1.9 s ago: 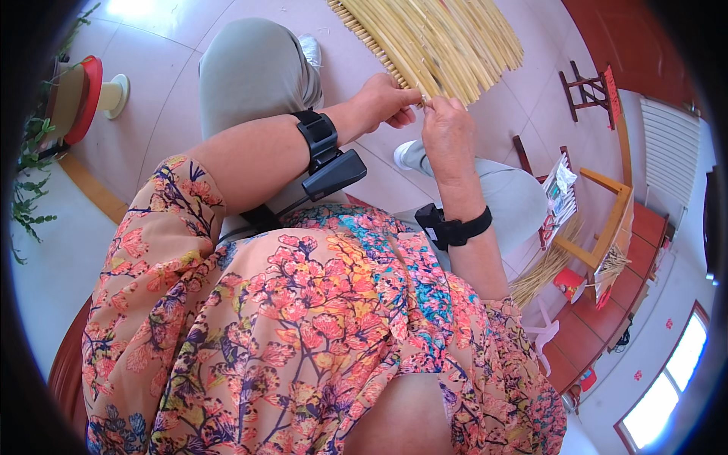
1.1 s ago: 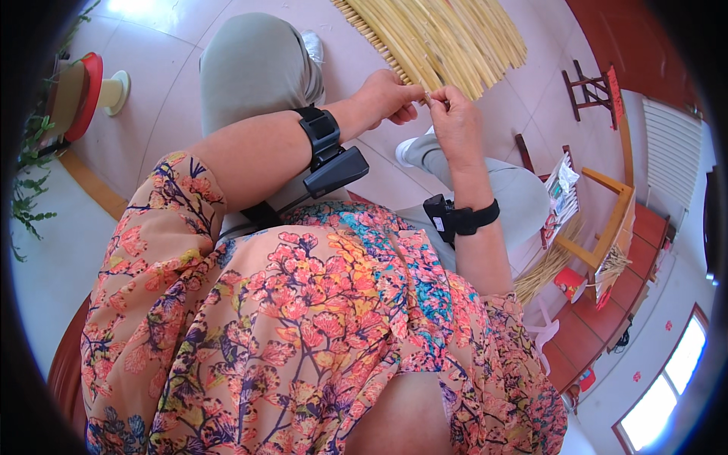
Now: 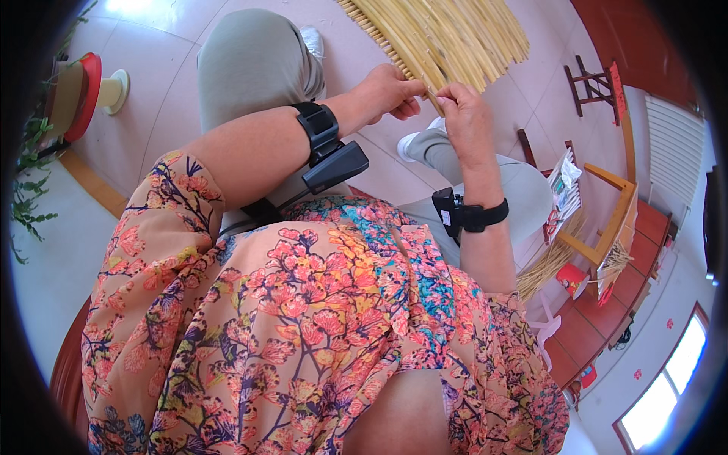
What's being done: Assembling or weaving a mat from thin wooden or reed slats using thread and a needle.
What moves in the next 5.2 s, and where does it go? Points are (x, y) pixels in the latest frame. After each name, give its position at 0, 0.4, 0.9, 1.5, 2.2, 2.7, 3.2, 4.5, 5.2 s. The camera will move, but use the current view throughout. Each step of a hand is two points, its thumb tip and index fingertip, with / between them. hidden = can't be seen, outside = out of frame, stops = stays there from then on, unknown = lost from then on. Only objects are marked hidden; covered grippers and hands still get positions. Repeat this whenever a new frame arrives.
right hand: (442, 94)/(444, 94) (446, 92)/(448, 89) (441, 96)/(443, 92) (429, 104)/(436, 102) (439, 99)/(442, 95) (444, 95)/(446, 93) stops

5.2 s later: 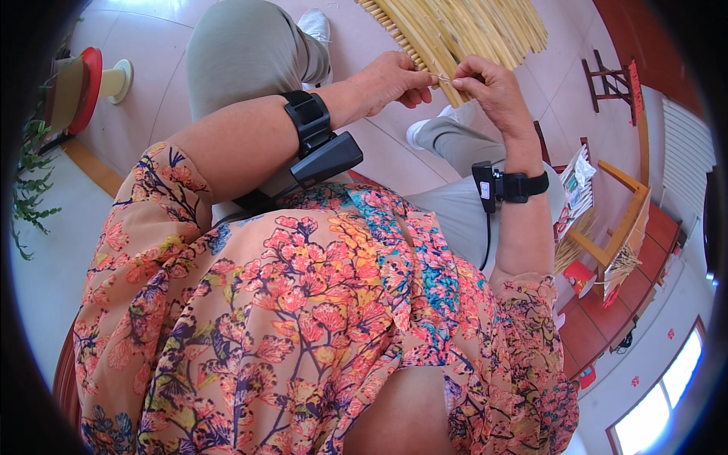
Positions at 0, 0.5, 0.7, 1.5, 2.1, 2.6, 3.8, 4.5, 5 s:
woven reed slat mat: (461, 22) (459, 18) (458, 14) (458, 3) (453, 9) outside outside outside outside
red-handled scissors: hidden hidden hidden hidden hidden (584, 228) (554, 220) (635, 260) (601, 119)
metal sewing needle: (449, 80) (444, 77) (443, 68) (403, 28) (429, 26) (447, 32) (375, 27) (348, 19) outside
thin white thread: hidden hidden hidden (431, 66) (436, 66) (420, 61) (347, 38) (328, 28) outside
left hand: (436, 77)/(433, 84) (436, 78)/(439, 79) (438, 79)/(438, 79) (453, 91)/(441, 89) (447, 89)/(436, 83) (419, 66)/(410, 74) (331, 19)/(340, 26) outside/(331, 9) outside
right hand: (459, 79)/(461, 78) (452, 74)/(459, 71) (449, 68)/(454, 66) (416, 27)/(417, 23) (432, 9)/(430, 15) (452, 21)/(448, 26) (549, 213)/(545, 221) (613, 229)/(624, 223) (538, 96)/(545, 97)

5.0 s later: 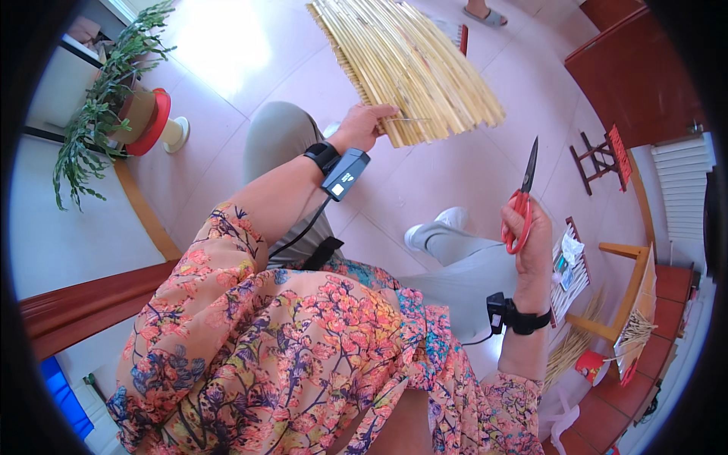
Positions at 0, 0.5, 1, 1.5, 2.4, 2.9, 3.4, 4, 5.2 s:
woven reed slat mat: (407, 68) (401, 99) (428, 140) (440, 157) (438, 160) stops
red-handled scissors: (522, 205) (532, 220) (487, 207) (453, 207) (468, 232) (443, 234) (410, 192) stops
metal sewing needle: (419, 119) (355, 133) (407, 132) (410, 154) (415, 153) (418, 152) (420, 152) (431, 163) (431, 161)
thin white thread: (399, 119) (323, 109) (407, 108) (405, 141) (398, 147) (393, 151) (395, 152) (401, 159) (402, 161)
left hand: (394, 103)/(393, 99) (332, 84)/(346, 74) (431, 92)/(426, 93) (430, 132)/(401, 122) (390, 180)/(396, 170) (411, 146)/(407, 139) (414, 146)/(407, 139) (425, 154)/(420, 146) (423, 151)/(411, 149)
right hand: (505, 204)/(511, 204) (514, 214)/(516, 215) (470, 203)/(473, 203) (434, 211)/(439, 216) (450, 237)/(457, 241) (433, 250)/(451, 237) (405, 211)/(429, 191) (396, 213)/(428, 189) (397, 211)/(425, 200)

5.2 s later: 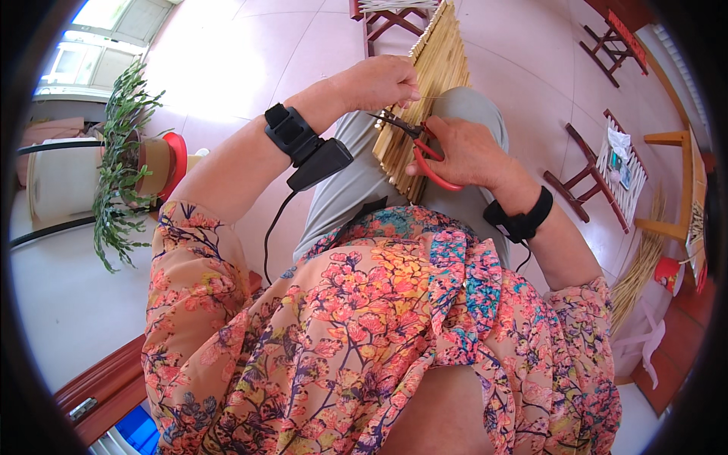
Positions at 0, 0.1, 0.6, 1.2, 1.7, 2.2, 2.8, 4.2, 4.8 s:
red-handled scissors: (416, 136) (416, 135) (420, 135) (435, 139) (431, 153) (420, 148) (418, 148) (544, 140) (606, 210)
metal sewing needle: (428, 97) (427, 96) (415, 91) (381, 77) hidden hidden hidden hidden hidden
thin white thread: (398, 109) (398, 109) (398, 104) (380, 108) (381, 112) (381, 116) (385, 121) hidden hidden
left hand: (415, 91)/(402, 93) (414, 91)/(402, 95) (408, 87)/(401, 85) (375, 87)/(377, 91) (372, 95)/(377, 94) (374, 114)/(378, 114) (379, 122)/(378, 125) (310, 112)/(315, 106) (389, 153)/(392, 148)
right hand: (411, 161)/(440, 139) (410, 160)/(438, 140) (411, 159)/(438, 140) (431, 165)/(454, 147) (439, 139)/(438, 180) (428, 138)/(430, 175) (417, 141)/(427, 171) (537, 132)/(535, 150) (605, 203)/(606, 213)

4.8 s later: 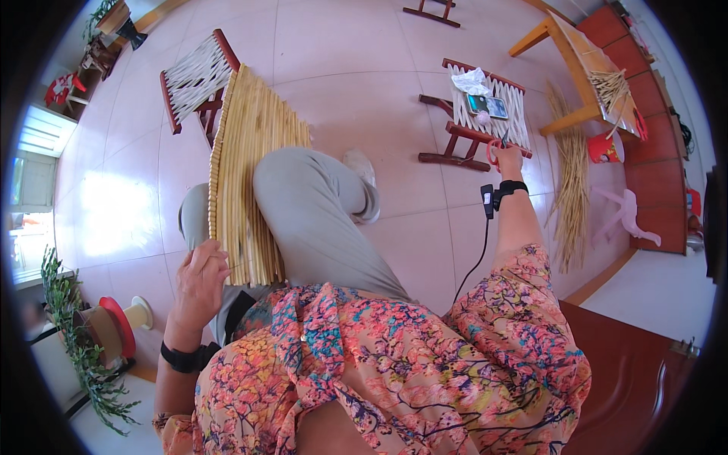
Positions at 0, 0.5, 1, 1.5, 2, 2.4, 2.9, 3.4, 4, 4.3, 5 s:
red-handled scissors: (496, 150) (519, 133) (503, 134) stops
metal sewing needle: hidden hidden (240, 200) (263, 193) (258, 209) (258, 211) (265, 193) (278, 193) hidden hidden hidden
thin white thread: hidden hidden (240, 245) (268, 175) (260, 191) (258, 201) (262, 215) (261, 202) hidden hidden hidden
left hand: (219, 268)/(219, 264) (197, 246)/(196, 240) (224, 216)/(242, 221) (225, 219)/(238, 220) (250, 198)/(258, 196) (251, 209)/(252, 206) (252, 213)/(255, 212) (227, 197)/(236, 200) (139, 277)/(138, 272) (143, 244)/(134, 230) (197, 194)/(182, 171)
right hand: (493, 142)/(500, 151) (515, 126)/(520, 126) (255, 207)/(239, 186) (272, 154)/(270, 158) (262, 173)/(262, 179) (258, 182)/(259, 190) (260, 185)/(262, 196) (275, 174)/(274, 188) (459, 120)/(457, 119) (471, 123)/(474, 123) (470, 122)/(469, 122)

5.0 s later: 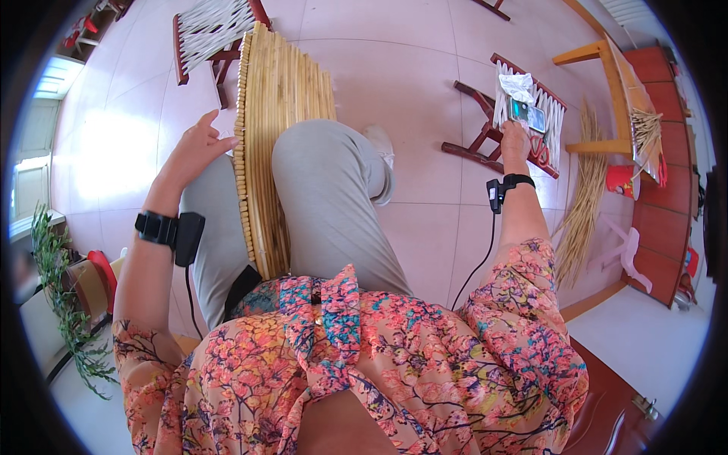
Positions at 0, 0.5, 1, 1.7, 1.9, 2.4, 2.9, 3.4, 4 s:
woven reed slat mat: (271, 127) (259, 131) (238, 142) (194, 123) (211, 138) (245, 137) (240, 125) (250, 135) (254, 138)
left hand: (231, 135)/(217, 109) (255, 124)/(255, 118) (222, 86)/(221, 82) (79, 142)/(89, 112) (106, 147)/(113, 119) (152, 146)/(171, 131) (214, 204)/(185, 198) (182, 214)/(203, 202) (218, 231)/(217, 209)
right hand: (505, 124)/(504, 124) (501, 126)/(505, 114) (494, 103)/(499, 85) (424, 29)/(410, 48) (423, 30)/(410, 51) (425, 73)/(436, 94) (418, 88)/(432, 105) (429, 85)/(436, 101) (428, 82)/(433, 101)

